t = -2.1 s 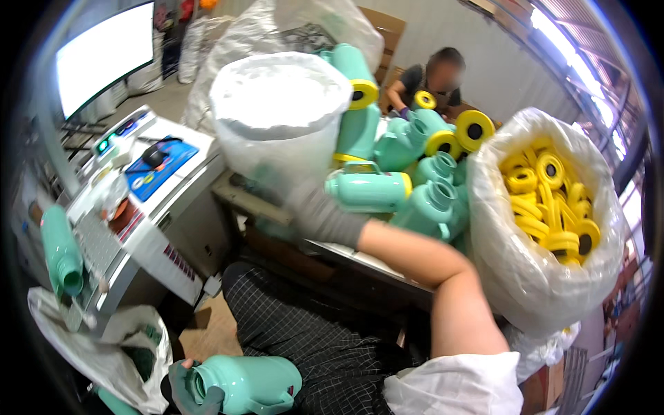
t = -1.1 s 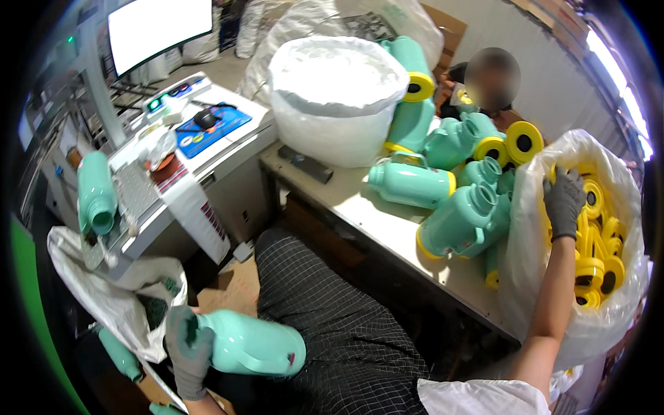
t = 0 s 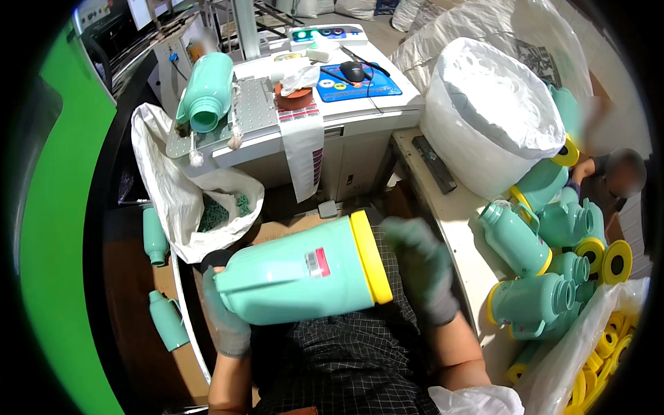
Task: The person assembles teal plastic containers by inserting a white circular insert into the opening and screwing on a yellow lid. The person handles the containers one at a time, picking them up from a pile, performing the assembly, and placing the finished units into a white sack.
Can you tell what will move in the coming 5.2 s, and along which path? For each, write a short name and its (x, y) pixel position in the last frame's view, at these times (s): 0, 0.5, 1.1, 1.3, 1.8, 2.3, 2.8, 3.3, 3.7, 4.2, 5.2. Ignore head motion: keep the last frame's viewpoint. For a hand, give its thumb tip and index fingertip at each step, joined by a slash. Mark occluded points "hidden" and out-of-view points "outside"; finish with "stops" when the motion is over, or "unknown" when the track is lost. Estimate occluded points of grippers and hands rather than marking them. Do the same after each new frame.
teal plastic container: (296, 278) (301, 268) (588, 77) (553, 76) (554, 79) (555, 82) stops
yellow lid: (370, 257) (376, 256) (613, 130) (575, 99) hidden hidden hidden (577, 118) stops
teal plastic container: (155, 234) (155, 234) (155, 234) (155, 234) (155, 234) (155, 234) (159, 238) (250, 286) (306, 329) (307, 333) (285, 334)
teal plastic scrap: hidden hidden hidden hidden hidden hidden hidden (266, 296) (341, 295) (380, 316) (359, 329)
left hand: (214, 280)/(226, 269) (225, 268)/(234, 255) (289, 258)/(283, 243) (303, 269)/(294, 255) (235, 264)/(217, 257) (151, 264)/(154, 264) (153, 261)/(153, 266) (264, 323)/(244, 285) (351, 319)/(346, 252) (374, 339)/(372, 270) (353, 342)/(338, 267)
right hand: (439, 244)/(397, 210) (403, 280)/(401, 231) (597, 115)/(617, 129) (552, 89)/(578, 89) (385, 240)/(395, 213) (378, 235)/(383, 215) (379, 244)/(389, 218) (280, 336)/(290, 251) (372, 295)/(362, 284) (379, 327)/(376, 313) (360, 331)/(346, 314)

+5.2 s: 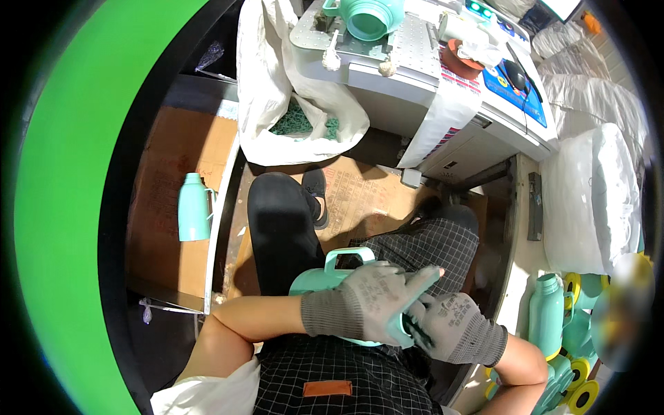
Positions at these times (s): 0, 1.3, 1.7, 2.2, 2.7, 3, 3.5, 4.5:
teal plastic container: (342, 301) (339, 297) (386, 295) (393, 317) (385, 312) (387, 296) (376, 280) (368, 298)
white circular insert: hidden hidden hidden hidden hidden hidden (616, 218) (378, 273)
left hand: (405, 340)/(436, 262) (393, 336)/(411, 289) (371, 311)/(396, 267) (395, 317)/(420, 274) (389, 321)/(402, 273) (387, 304)/(401, 262) (379, 286)/(391, 250) (366, 313)/(365, 294)
right hand: (415, 332)/(411, 308) (357, 141)/(379, 104) (459, 242)/(483, 221) unknown

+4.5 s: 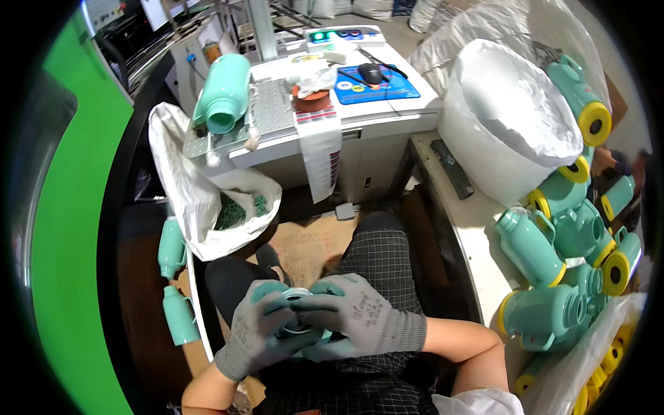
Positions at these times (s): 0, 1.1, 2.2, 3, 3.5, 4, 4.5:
teal plastic container: (299, 320) (313, 318) (334, 302) (342, 311) (310, 295) (308, 292) (356, 173)
white circular insert: (297, 298) (333, 295) hidden hidden hidden hidden hidden
red and white sticker: hidden hidden (343, 158) (305, 233) (278, 288) (298, 259) (365, 127)
strip of sticker labels: (320, 154) (320, 154) (326, 135) (325, 152) stops
left hand: (310, 333)/(296, 317) (331, 286)/(337, 268) (336, 161)/(330, 146) (402, 341)/(405, 327) (271, 291)/(271, 289) (244, 298)/(229, 298) (223, 128)/(230, 103)
right hand: (314, 344)/(304, 309) (332, 323)/(340, 306) (344, 168)/(340, 160) (411, 319)/(403, 300) (354, 345)/(374, 290) (365, 324)/(375, 279) (411, 232)/(444, 187)

